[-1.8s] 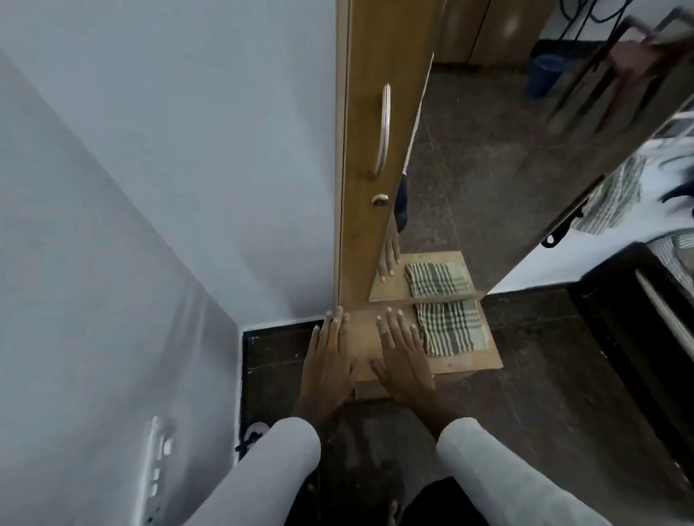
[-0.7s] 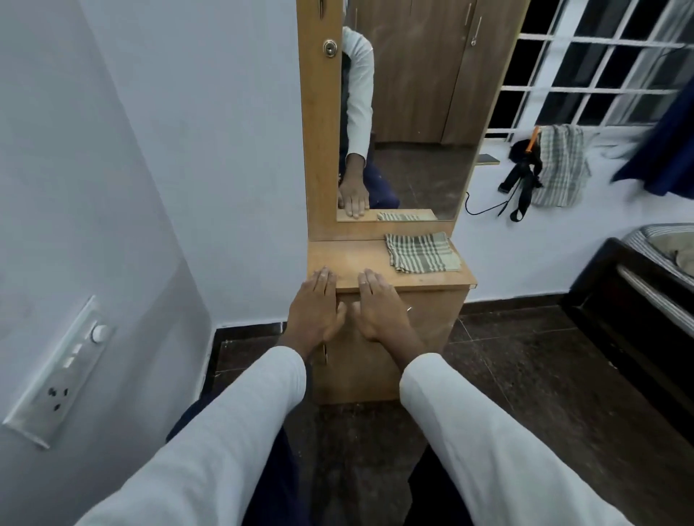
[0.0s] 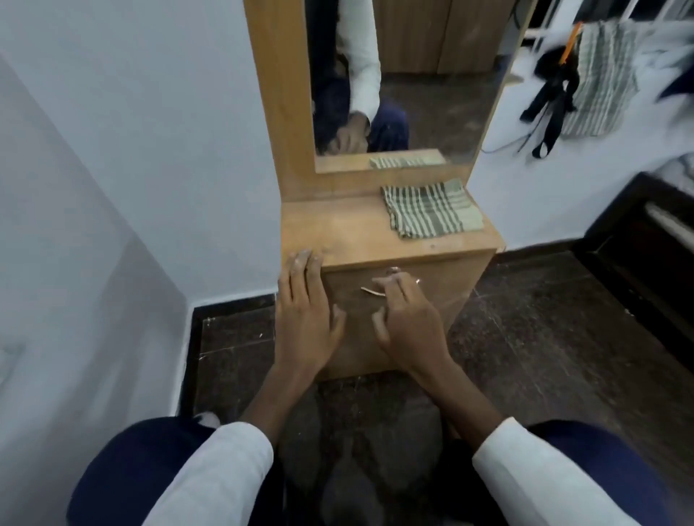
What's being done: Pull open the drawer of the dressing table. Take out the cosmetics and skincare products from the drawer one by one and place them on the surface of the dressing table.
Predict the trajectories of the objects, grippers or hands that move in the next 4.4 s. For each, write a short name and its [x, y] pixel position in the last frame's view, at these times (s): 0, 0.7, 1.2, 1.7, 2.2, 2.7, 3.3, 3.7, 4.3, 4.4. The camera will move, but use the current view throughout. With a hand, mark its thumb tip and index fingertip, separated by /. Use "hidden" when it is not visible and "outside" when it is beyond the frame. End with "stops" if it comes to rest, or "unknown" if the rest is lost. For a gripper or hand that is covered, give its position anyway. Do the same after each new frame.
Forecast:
wooden drawer with metal handle: [390, 287] [398, 292] [405, 322] [406, 336] [411, 359] stops
clear plastic cosmetics case: hidden hidden [370, 319] [370, 319] [370, 351] [376, 354] [366, 364] [357, 312] [316, 183] [308, 177]
left hand: [335, 307]/[314, 254] [331, 293]/[331, 275] [329, 278]/[338, 310] [347, 307]/[347, 300] [364, 329]/[347, 310] [369, 328]/[350, 316] [371, 336]/[353, 321] [348, 284]/[341, 269] [309, 225]/[284, 189] [306, 217]/[279, 184]
right hand: [383, 316]/[379, 284] [376, 329]/[384, 314] [411, 267]/[409, 277] [379, 312]/[372, 291] [385, 349]/[388, 325] [386, 337]/[399, 324] [386, 347]/[401, 333] [393, 309]/[389, 295] [352, 183]/[352, 171] [343, 174]/[349, 162]

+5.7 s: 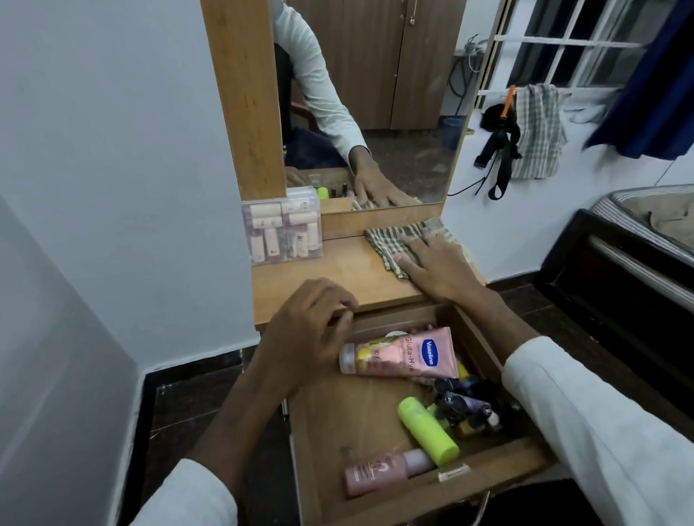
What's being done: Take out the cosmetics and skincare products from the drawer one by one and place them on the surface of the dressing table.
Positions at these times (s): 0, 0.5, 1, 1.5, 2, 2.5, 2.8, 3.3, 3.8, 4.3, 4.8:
pink Vaseline tube: [401, 355] [403, 354] [405, 299] [385, 221] [346, 197] [340, 197] stops
lime green bottle: [427, 431] [427, 431] [427, 431] [427, 431] [427, 431] [427, 431] [427, 431] [427, 431] [428, 430] [369, 333] [331, 307]
pink bottle with frosted cap: [387, 472] [387, 472] [387, 472] [387, 472] [387, 472] [387, 472] [387, 472] [387, 472] [387, 472] [387, 472] [376, 441]
left hand: [347, 316]/[352, 305] [374, 384]/[383, 326] [398, 358]/[382, 315] [344, 319]/[311, 276] [333, 330]/[308, 278] [332, 330]/[308, 279] [342, 342]/[331, 291] [388, 449]/[382, 428] [394, 460]/[392, 428] [376, 352]/[360, 322] [338, 316]/[323, 295]
right hand: [397, 250]/[403, 238] [426, 339]/[437, 321] [431, 302]/[412, 291] [354, 264]/[371, 242] [334, 247]/[348, 226] [344, 250]/[357, 240] [393, 344]/[394, 323] [393, 411]/[394, 386] [448, 463]/[400, 418] [392, 350]/[390, 346] [377, 438]/[356, 415]

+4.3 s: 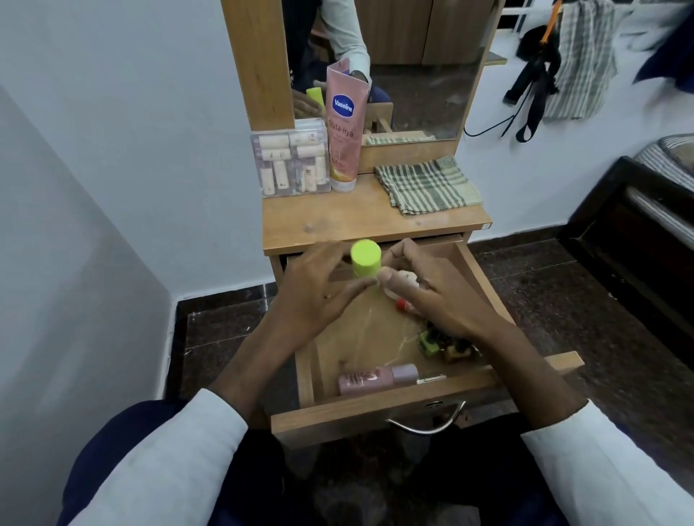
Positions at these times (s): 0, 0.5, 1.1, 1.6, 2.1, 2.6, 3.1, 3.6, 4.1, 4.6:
lime green bottle: [365, 260] [332, 235] [303, 218] [281, 193] [272, 185] [271, 181] stops
pink bottle with frosted cap: [377, 379] [368, 355] [350, 320] [318, 173] [289, 168] stops
clear perfume bottle with rose cap: [425, 280] [425, 280] [425, 280] [425, 280] [425, 280] [425, 280] [401, 290] [375, 299] [347, 310] [344, 309]
pink perfume bottle with rose cap: [443, 281] [443, 281] [443, 281] [443, 281] [443, 281] [443, 281] [420, 291] [395, 303] [368, 315] [367, 314]
round white jar: [403, 283] [403, 283] [403, 283] [403, 283] [403, 283] [403, 283] [403, 283] [371, 295] [347, 299] [325, 304]
left hand: [370, 275]/[357, 249] [337, 241]/[324, 223] [307, 221]/[296, 205] [284, 194]/[273, 179] [279, 200]/[262, 177] [280, 202]/[251, 179] [375, 290]/[387, 271] [378, 291]/[378, 271] [360, 339]/[373, 275] [335, 340]/[367, 286]
right hand: [381, 271]/[382, 271] [369, 352]/[352, 333] [363, 332]/[359, 313] [312, 170]/[331, 165] [289, 191]/[303, 176] [304, 217]/[315, 200] [438, 280]/[441, 278] [405, 291]/[406, 282] [372, 336]/[383, 297] [364, 336]/[373, 293]

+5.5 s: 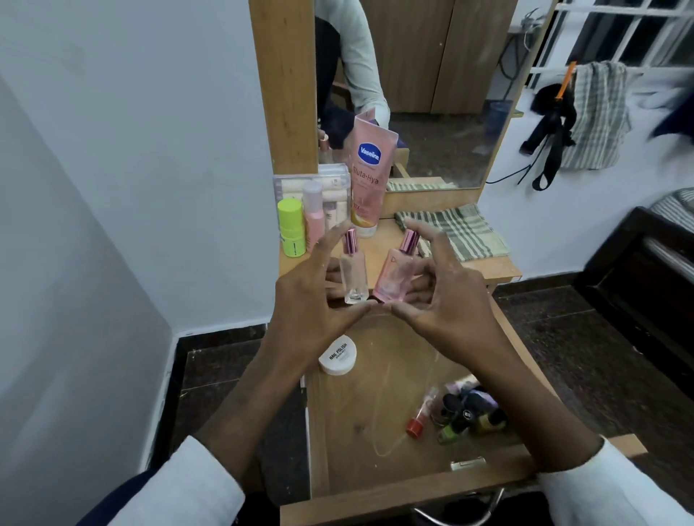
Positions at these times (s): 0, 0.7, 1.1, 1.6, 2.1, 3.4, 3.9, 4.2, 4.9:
clear perfume bottle with rose cap: [354, 269] [351, 253] [344, 235] [334, 227] stops
pink perfume bottle with rose cap: [397, 269] [373, 252] [362, 234] [351, 225] stops
round pinkish nail polish with dark cap: hidden hidden hidden hidden hidden hidden hidden [372, 333] [306, 254]
round golden nail polish with dark cap: hidden hidden hidden hidden hidden hidden hidden [404, 336] [338, 249]
green nail polish with black cap: [454, 427] [454, 427] [454, 427] [454, 427] [454, 427] [386, 364] [384, 369] stops
yellow nail polish with black cap: [490, 421] [490, 421] [490, 421] [490, 421] [490, 421] [408, 359] [405, 367] stops
lip balm with red cap: [421, 415] [421, 415] [421, 415] [421, 415] [421, 415] [368, 355] stops
left hand: [381, 307]/[348, 225] [358, 278]/[342, 215] [345, 256]/[331, 201] [337, 237]/[319, 190] [390, 328]/[391, 318] [379, 381]/[370, 333] [381, 342]/[385, 319] [377, 342]/[377, 319] [314, 257]/[302, 234]
right hand: [385, 308]/[409, 224] [373, 272]/[377, 204] [365, 255]/[365, 188] [352, 245]/[355, 177] [402, 325]/[401, 312] [398, 372]/[389, 312] [390, 338]/[397, 335] [390, 346]/[397, 342] [336, 245]/[346, 232]

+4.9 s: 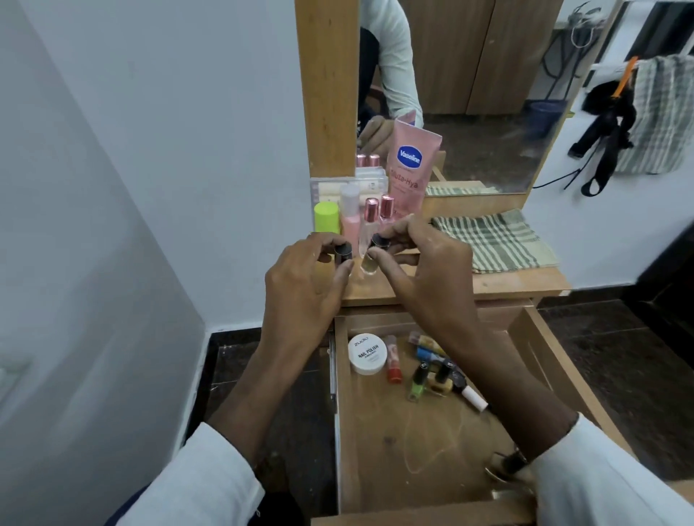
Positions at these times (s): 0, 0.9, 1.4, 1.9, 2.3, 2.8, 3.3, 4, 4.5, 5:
round pinkish nail polish with dark cap: [342, 258] [326, 249] stops
round golden nail polish with dark cap: [374, 254] [343, 248] stops
dark nail polish with white cap: [467, 392] [467, 392] [467, 392] [467, 392] [469, 392] [485, 347] [391, 263] [362, 251] [357, 246] [357, 246]
maroon nail polish with black cap: [513, 420] [513, 420] [513, 420] [517, 419] [507, 382] [504, 315] [420, 280] [376, 252] stops
left hand: [351, 262]/[339, 238] [337, 265]/[311, 244] [417, 338]/[418, 328] [476, 388]/[483, 349] [471, 391]/[470, 366] [489, 359]/[481, 339] [395, 278]/[385, 260] [362, 268]/[352, 258] [386, 292]/[381, 284] [438, 387]/[422, 357]
right hand: [373, 250]/[384, 238] [348, 268]/[357, 247] [460, 308]/[462, 300] [501, 411]/[504, 394] [499, 379]/[506, 372] [507, 311]/[510, 303] [426, 275]/[428, 263] [378, 266]/[385, 255] [409, 286]/[415, 284] [440, 363]/[446, 348]

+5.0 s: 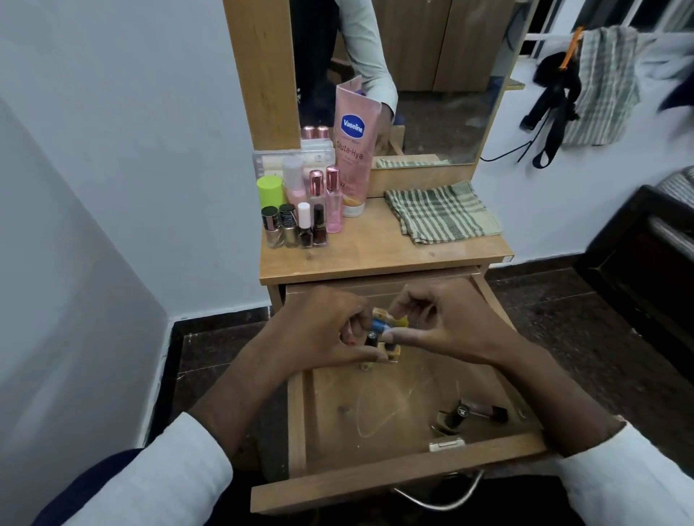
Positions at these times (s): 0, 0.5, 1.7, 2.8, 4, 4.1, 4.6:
green nail polish with black cap: [369, 347] [368, 346] [283, 241] [273, 236] stops
yellow nail polish with black cap: [389, 349] [393, 341] [310, 237] [300, 235] stops
beige nail polish with black cap: [451, 419] [451, 419] hidden hidden [392, 329] [383, 316] [352, 245]
left hand: [384, 355]/[370, 328] [376, 344]/[372, 329] [281, 257]/[268, 234] [283, 255]/[249, 236] [377, 349]/[382, 330] [369, 336]/[373, 317] [327, 302]/[326, 285]
right hand: [385, 331]/[392, 317] [390, 340]/[395, 330] [315, 255]/[322, 234] [321, 261]/[328, 254] [401, 334]/[390, 323] [393, 322]/[384, 304] [348, 261]/[352, 238]

